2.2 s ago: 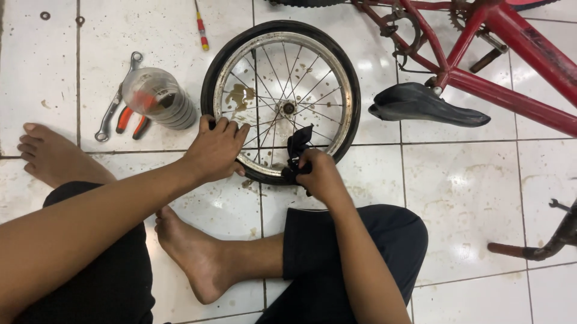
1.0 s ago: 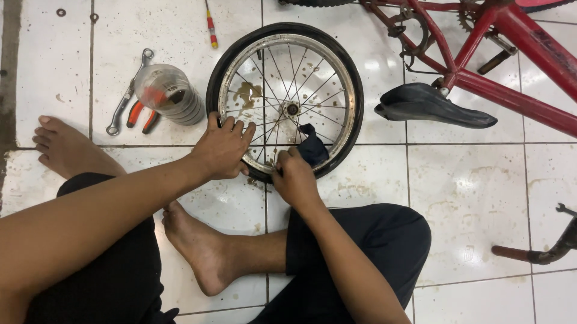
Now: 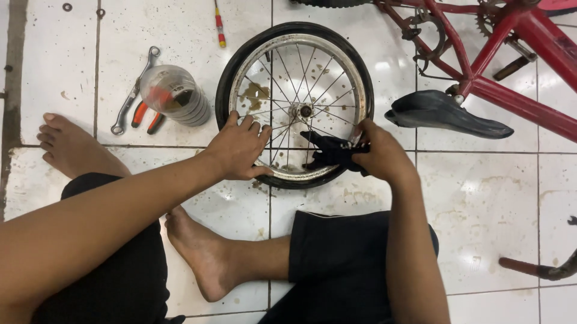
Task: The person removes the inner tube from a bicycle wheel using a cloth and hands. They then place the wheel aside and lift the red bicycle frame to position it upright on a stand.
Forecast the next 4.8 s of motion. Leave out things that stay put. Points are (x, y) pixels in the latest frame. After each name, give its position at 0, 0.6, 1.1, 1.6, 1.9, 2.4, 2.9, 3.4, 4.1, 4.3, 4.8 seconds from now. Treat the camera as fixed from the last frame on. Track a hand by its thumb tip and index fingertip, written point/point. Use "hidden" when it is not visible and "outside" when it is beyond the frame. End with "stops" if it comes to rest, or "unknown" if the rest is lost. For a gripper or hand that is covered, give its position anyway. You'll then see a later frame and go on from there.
small bicycle wheel with black tire and silver rim: (296, 105) (297, 104) (295, 108) (297, 109) (291, 114) (289, 115) (284, 118) (287, 121) (288, 130) stops
dark navy cloth: (332, 152) (330, 148) (368, 136) (365, 133) (361, 131) (357, 132) (347, 118) (350, 120) (346, 100) (310, 72) (344, 103)
left hand: (272, 174)/(266, 128) (320, 146)/(303, 96) (300, 147)/(291, 111) (322, 131)/(307, 112) (311, 137)/(302, 117) (310, 137)/(298, 119) (306, 141)/(294, 121) (308, 140)/(295, 123) (307, 148)/(298, 129) stops
right hand: (352, 161)/(355, 138) (340, 162)/(342, 136) (390, 143)/(396, 128) (347, 168)/(355, 140) (358, 143)/(361, 133) (364, 140)/(367, 130) (353, 116)/(355, 108) (356, 121)/(357, 114) (355, 97)/(358, 88) (313, 68)/(309, 57) (355, 129)/(354, 120)

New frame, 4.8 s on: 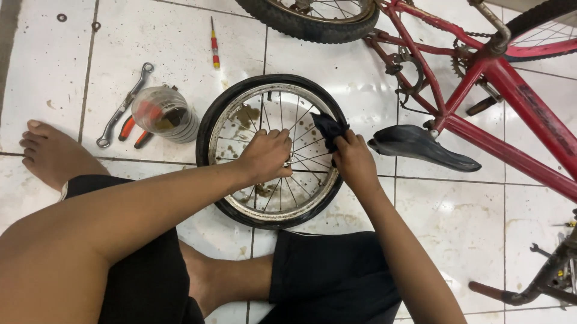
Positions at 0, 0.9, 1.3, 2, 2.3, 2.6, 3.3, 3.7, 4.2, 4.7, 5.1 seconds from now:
small bicycle wheel with black tire and silver rim: (273, 151) (273, 154) (273, 153) (272, 152) (270, 150) (270, 155) (312, 182) (300, 181) (229, 214) (244, 194) (279, 187)
dark navy cloth: (328, 129) (293, 95) (328, 134) (334, 161) (327, 174) (367, 184) (368, 213) (318, 220) hidden hidden hidden
left hand: (291, 171)/(282, 149) (286, 171)/(282, 151) (287, 172)/(283, 152) (286, 172)/(280, 153) (285, 168)/(278, 152) (272, 172)/(264, 162) (288, 181)/(296, 173) (266, 180)/(274, 145) (243, 171)/(187, 113) (204, 158)/(176, 121) (241, 161)/(212, 132)
right hand: (338, 154)/(337, 145) (301, 100)/(291, 94) (340, 151)/(337, 145) (334, 186)/(334, 173) (330, 201)/(324, 190) (385, 176)/(376, 170) (358, 208)/(355, 193) (281, 213)/(305, 216) (178, 258)/(218, 242) (190, 233)/(215, 219) (234, 239)/(248, 221)

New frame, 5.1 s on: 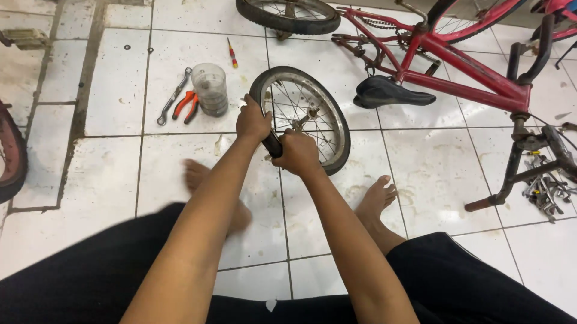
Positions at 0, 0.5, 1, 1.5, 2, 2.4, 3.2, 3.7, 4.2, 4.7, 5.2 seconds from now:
small bicycle wheel with black tire and silver rim: (299, 121) (294, 124) (291, 114) (293, 115) (292, 116) (292, 114) (293, 118) (294, 120) (290, 110) stops
dark navy cloth: hidden (264, 159) (302, 114) (286, 71) (316, 85) (297, 72) (253, 103) (253, 104) (255, 116) (253, 142) (273, 158)
left hand: (268, 112)/(246, 96) (259, 125)/(238, 111) (258, 117)/(243, 93) (260, 92)/(254, 103) (258, 92)/(252, 104) (244, 88)/(251, 101) (246, 98)/(255, 103) (249, 103)/(255, 103) (251, 78)/(261, 98) (259, 85)/(258, 100) (257, 87)/(257, 101)
right hand: (274, 160)/(282, 148) (264, 168)/(270, 156) (289, 99)/(301, 101) (279, 79)/(280, 75) (316, 87)/(317, 84) (292, 78)/(301, 70) (251, 110)/(254, 100) (251, 111)/(254, 100) (259, 121)/(261, 113) (259, 153)/(260, 145) (280, 162)/(279, 155)

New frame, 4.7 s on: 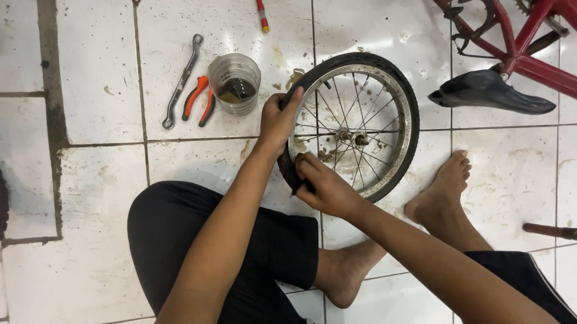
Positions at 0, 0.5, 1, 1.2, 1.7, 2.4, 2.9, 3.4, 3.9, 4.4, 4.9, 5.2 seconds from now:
dark navy cloth: (292, 174) (315, 187) (300, 157) (308, 190) (388, 179) (375, 206) (388, 130) (379, 170) (357, 192) (398, 103) (358, 80) (396, 99)
left hand: (303, 87)/(296, 101) (299, 87)/(295, 100) (304, 89)/(295, 103) (301, 91)/(294, 105) (316, 117)/(291, 84) (343, 163)/(338, 134) (335, 158)/(343, 133) (342, 152)/(352, 131) (346, 151)/(355, 129) (345, 151)/(349, 130) (343, 149)/(349, 131) (344, 147)/(352, 128)
right hand: (299, 188)/(302, 180) (323, 193)/(323, 186) (299, 168)/(302, 146) (309, 196)/(300, 179) (393, 197)/(385, 170) (381, 204)/(371, 207) (401, 148)/(399, 130) (384, 186)/(390, 175) (365, 211)/(356, 185) (413, 114)/(403, 87) (376, 82)/(370, 75) (406, 107)/(402, 86)

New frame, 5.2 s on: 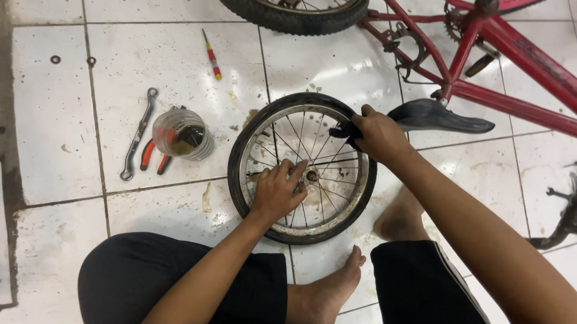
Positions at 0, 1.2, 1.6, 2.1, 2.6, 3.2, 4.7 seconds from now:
small bicycle wheel with black tire and silver rim: (302, 168) (305, 171) (318, 169) stops
dark navy cloth: (346, 132) (362, 163) (286, 153) (240, 167) (161, 140) (163, 145) outside
clear ribbed plastic cup: (183, 134) (183, 134) (183, 134) (183, 134) (183, 134) (183, 134) outside
left hand: (300, 183)/(305, 164) (298, 187)/(302, 168) (293, 189)/(266, 136) (175, 220)/(166, 214) (98, 151)/(100, 150) (138, 165)/(149, 133) (167, 111)/(168, 96)
right hand: (357, 139)/(350, 121) (366, 168)/(368, 147) (287, 155)/(292, 152) (273, 132)/(283, 102) (193, 108)/(219, 81) (175, 163)/(167, 114) outside

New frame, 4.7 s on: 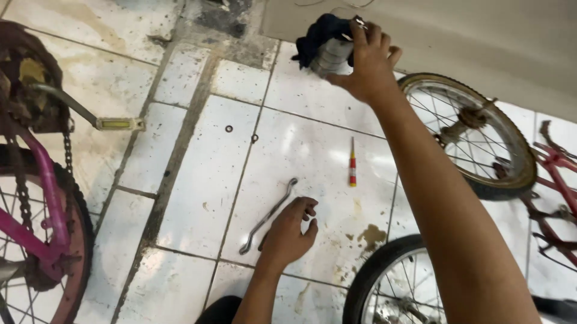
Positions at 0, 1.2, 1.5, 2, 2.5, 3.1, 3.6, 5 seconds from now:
small bicycle wheel with black tire and silver rim: (417, 293) (379, 288) (388, 308) (390, 300) stops
dark navy cloth: (323, 36) (317, 56) stops
orange-handled pliers: (290, 245) (290, 245) (290, 245) (293, 222) (273, 216) (269, 211) (269, 214) (250, 223)
silver ring wrench: (269, 216) (269, 216) (269, 216) (268, 216) (256, 217) (250, 217) (247, 218) (244, 229)
small dark axle nuts: (310, 205) (310, 205) (310, 205) (312, 204) hidden hidden hidden (350, 252)
left hand: (314, 221)/(317, 206) (349, 300)/(336, 267) (349, 303)/(334, 275) (298, 233)/(274, 201) (270, 229)/(257, 206) (267, 229)/(256, 203) (264, 228)/(256, 200) (294, 244)/(295, 200)
right hand: (325, 79)/(351, 21) outside outside/(443, 322) (312, 214)/(307, 196) (297, 198)/(297, 181) (250, 136)/(248, 130) (239, 141)/(237, 138) (344, 277)/(349, 256)

